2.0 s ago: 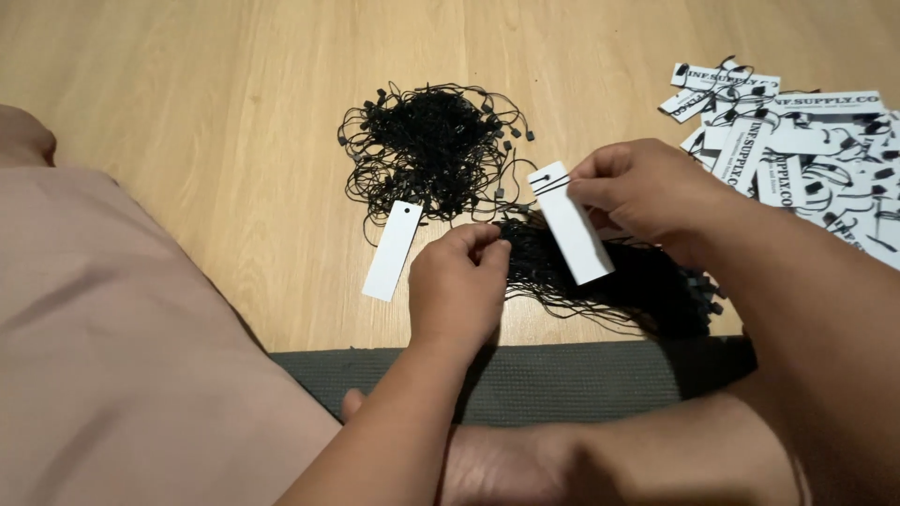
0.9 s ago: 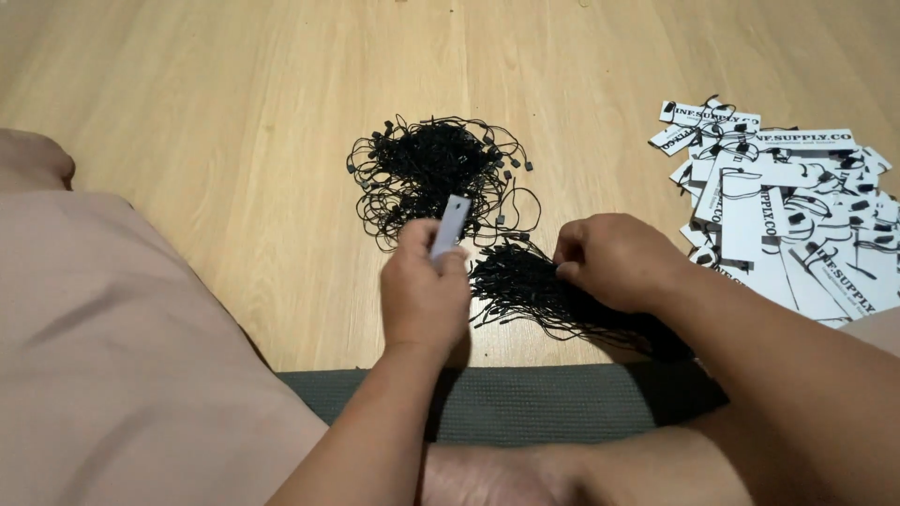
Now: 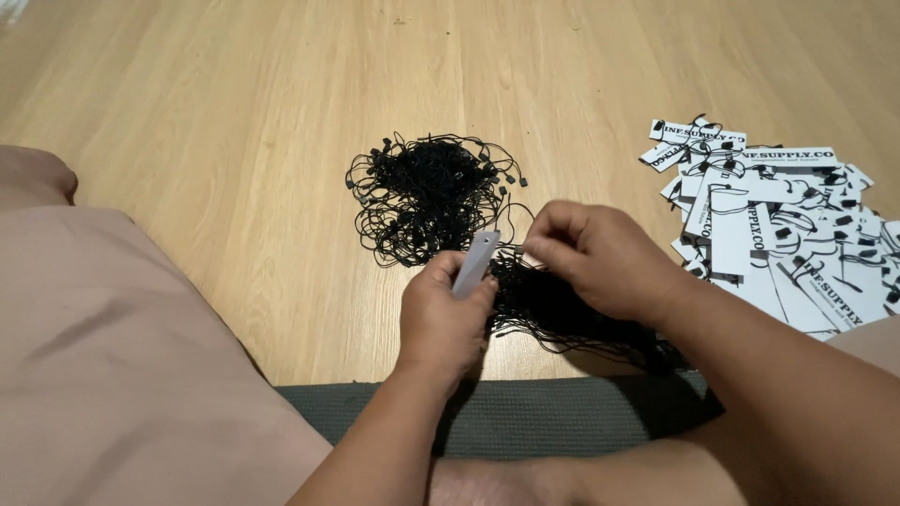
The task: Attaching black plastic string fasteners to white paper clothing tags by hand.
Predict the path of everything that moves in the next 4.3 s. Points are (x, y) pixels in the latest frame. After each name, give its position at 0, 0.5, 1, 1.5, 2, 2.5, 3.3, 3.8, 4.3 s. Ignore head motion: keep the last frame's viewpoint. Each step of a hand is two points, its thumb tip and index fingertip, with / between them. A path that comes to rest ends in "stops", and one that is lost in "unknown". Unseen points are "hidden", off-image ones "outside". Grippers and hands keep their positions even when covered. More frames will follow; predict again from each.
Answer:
white paper clothing tag with punched hole: (471, 274) (481, 267) (475, 269) (468, 268) (460, 274) (479, 267) (483, 310) (489, 305) hidden
black string fastener: (517, 249) (508, 258) (522, 241) (502, 217) (493, 245) (497, 234) (498, 264) (488, 248) hidden
left hand: (500, 291)/(492, 277) (514, 282)/(508, 260) (503, 284)/(495, 262) (497, 279)/(491, 264) (476, 258)/(477, 256) (491, 269)/(503, 267) (497, 259)/(508, 281) (478, 232)/(480, 240) (530, 251)/(507, 230)
right hand: (537, 253)/(533, 255) (510, 274)/(510, 281) (533, 232)/(533, 246) (510, 276)/(510, 210) (502, 251)/(505, 246) (510, 238)/(501, 232) (499, 284)/(498, 275) (495, 262)/(494, 270) (507, 231)/(515, 243)

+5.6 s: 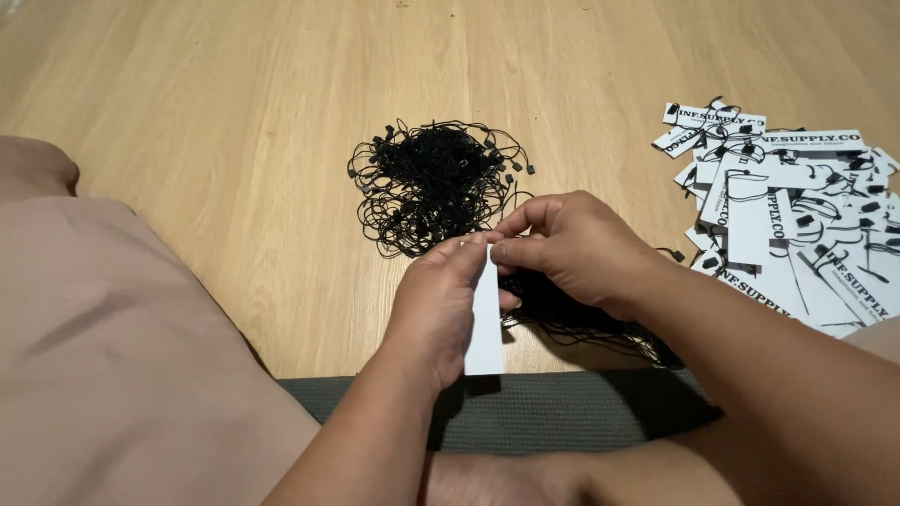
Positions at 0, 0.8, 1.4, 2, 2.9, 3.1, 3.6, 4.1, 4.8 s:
white paper clothing tag with punched hole: (484, 309) (481, 299) (470, 277) (497, 294) (478, 276) (477, 269) (496, 275) (513, 280) (502, 269)
left hand: (479, 240)/(497, 243) (477, 241)/(472, 219) (466, 242)/(451, 221) (495, 246)/(481, 244) (469, 237)/(473, 243) (475, 244)/(467, 247) (505, 242)/(489, 246) (496, 260)/(503, 253) (489, 239)/(481, 253)
right hand: (493, 254)/(495, 244) (476, 254)/(491, 264) (479, 250)/(497, 260) (491, 245)/(501, 254) (491, 244)/(500, 249) (488, 251)/(499, 256) (491, 241)/(503, 252) (500, 242)/(509, 249) (513, 227)/(516, 235)

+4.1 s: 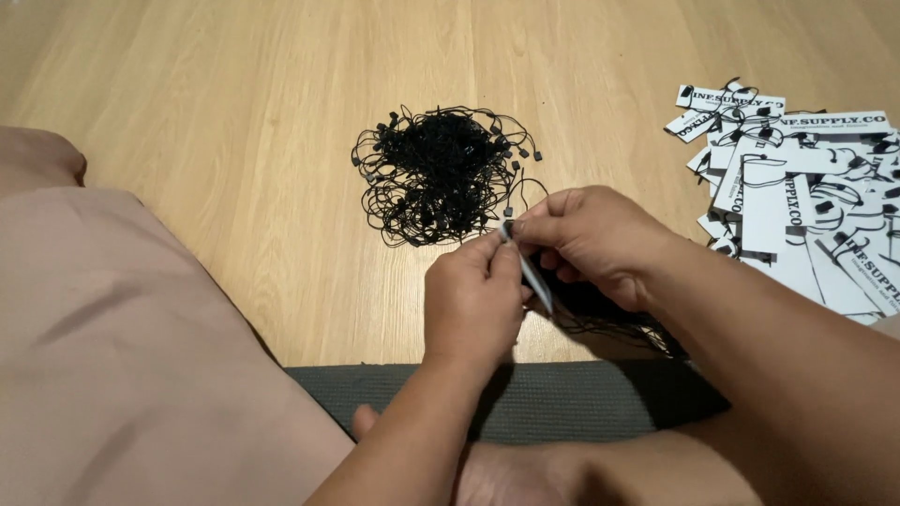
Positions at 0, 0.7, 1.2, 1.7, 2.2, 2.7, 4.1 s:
white paper clothing tag with punched hole: (529, 271) (517, 260) (817, 187) (815, 223) stops
straightened bundle of black string fasteners: (598, 304) (598, 304) (614, 278) (616, 287) (598, 293) (593, 306) (599, 293)
black string fastener: (508, 229) (499, 219) (767, 155) (767, 164) (768, 175) (768, 187) (768, 187)
black string fastener: hidden hidden hidden hidden (562, 228) (495, 245) (587, 252)
left hand: (511, 250)/(518, 244) (504, 229)/(496, 244) (517, 296)/(507, 264) (535, 265)/(542, 259) (489, 290)/(492, 272) (480, 259)/(469, 250) (467, 282)/(483, 264)
right hand: (515, 232)/(524, 239) (529, 216)/(531, 225) (796, 146)/(805, 150) (607, 219)/(595, 194) (577, 235)/(572, 244) (518, 249)/(491, 188) (674, 245)/(670, 250)

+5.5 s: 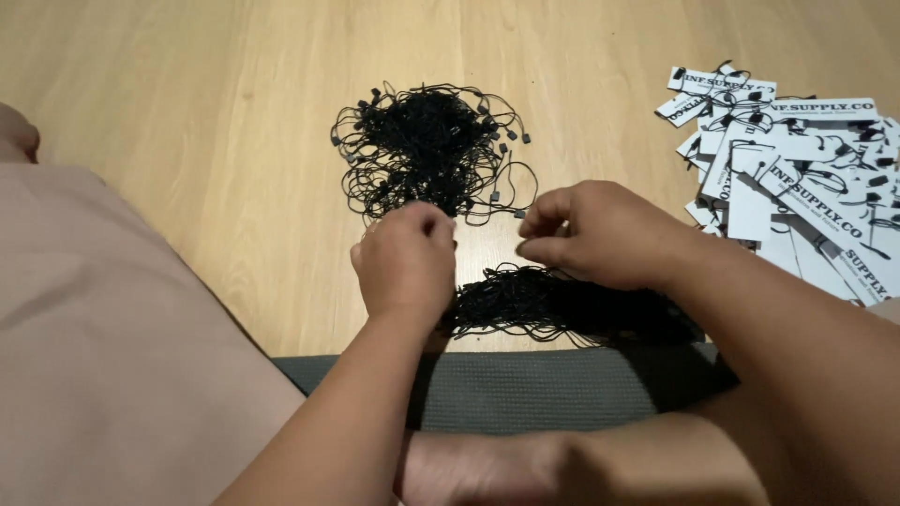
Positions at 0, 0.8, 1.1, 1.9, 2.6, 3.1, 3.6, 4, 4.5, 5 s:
black string fastener: hidden (500, 169) (526, 143) (561, 128) (500, 192) (508, 207) (570, 203) (563, 262) hidden hidden
left hand: (448, 224)/(445, 235) (418, 157)/(403, 148) (411, 177)/(379, 132) (422, 190)/(432, 189) (485, 194)/(487, 181) (513, 231)/(518, 228) (480, 209)/(496, 225) (478, 285)/(482, 280) (446, 233)/(441, 233) (514, 213)/(508, 220)
right hand: (531, 257)/(535, 249) (524, 188)/(527, 184) (558, 161)/(556, 166) (628, 106)/(625, 117) (512, 210)/(512, 210) (523, 217)/(515, 218) (662, 208)/(659, 215) (677, 267)/(668, 268) (573, 246)/(572, 239) (548, 231)/(537, 232)

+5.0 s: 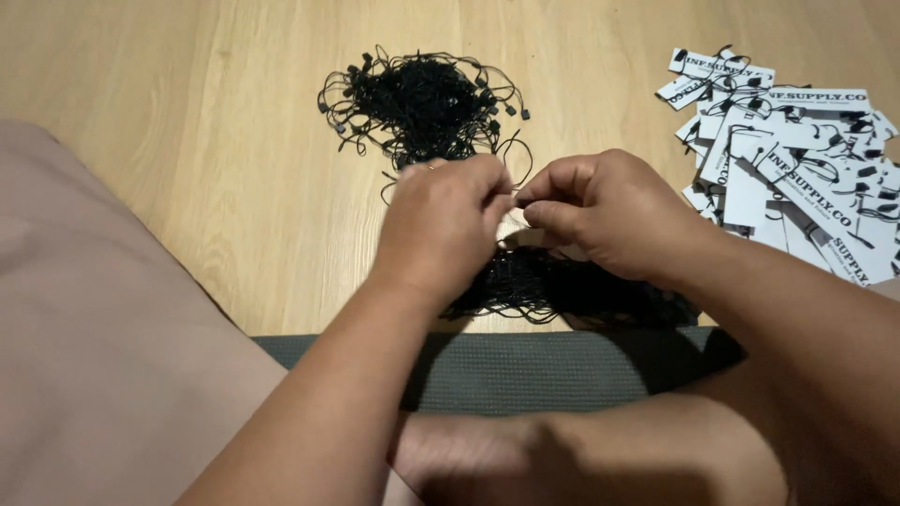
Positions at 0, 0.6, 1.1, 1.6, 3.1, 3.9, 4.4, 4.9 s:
black string fastener: (517, 201) (539, 132) (499, 180) (512, 165) (526, 166) (518, 141) (521, 145) (561, 232)
left hand: (501, 199)/(495, 205) (421, 185)/(426, 181) (491, 189)/(494, 200) (497, 204)/(515, 182) (427, 164)/(453, 149) (521, 150)/(548, 136) (527, 160)/(541, 153) (462, 239)/(466, 254)
right hand: (536, 218)/(525, 219) (570, 166)/(561, 106) (516, 203)/(498, 182) (525, 168)/(520, 162) (562, 151)/(564, 166) (515, 196)/(510, 206) (525, 188)/(506, 187) (663, 248)/(676, 247)

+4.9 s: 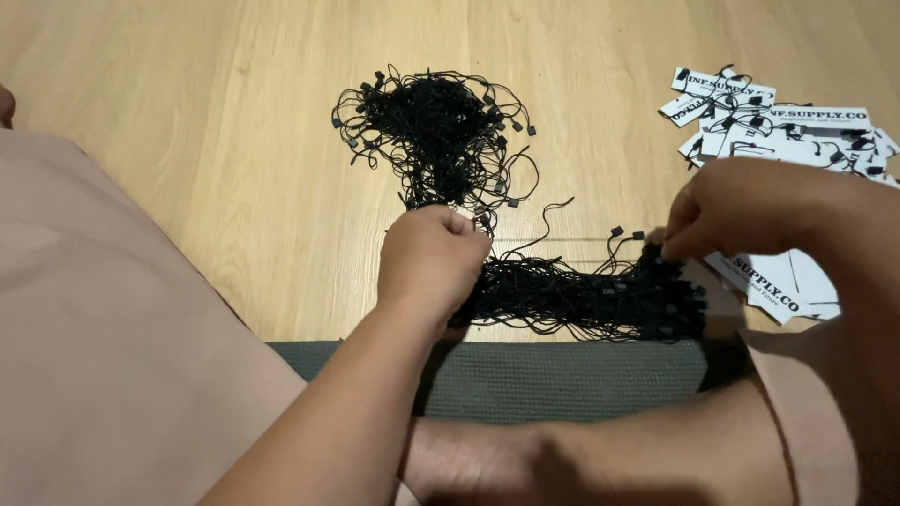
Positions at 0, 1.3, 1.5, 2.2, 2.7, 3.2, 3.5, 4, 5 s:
black string fastener: (547, 221) (542, 206) (553, 149) (610, 200) (586, 221) (510, 215) (520, 202) (558, 225) hidden
left hand: (472, 247)/(476, 261) (550, 239)/(535, 212) (485, 197)/(487, 200) (551, 251)/(534, 159) (501, 236)/(489, 249) (502, 206)/(523, 201) (508, 202)/(527, 197) (426, 210)/(448, 225) (385, 215)/(382, 193)
right hand: (672, 258)/(685, 257) (565, 198)/(554, 206) (613, 131)/(614, 136) (636, 203)/(634, 209) (685, 223)/(684, 229) (516, 237)/(518, 214) (520, 233)/(516, 204) (681, 238)/(676, 242) (617, 238)/(626, 222)

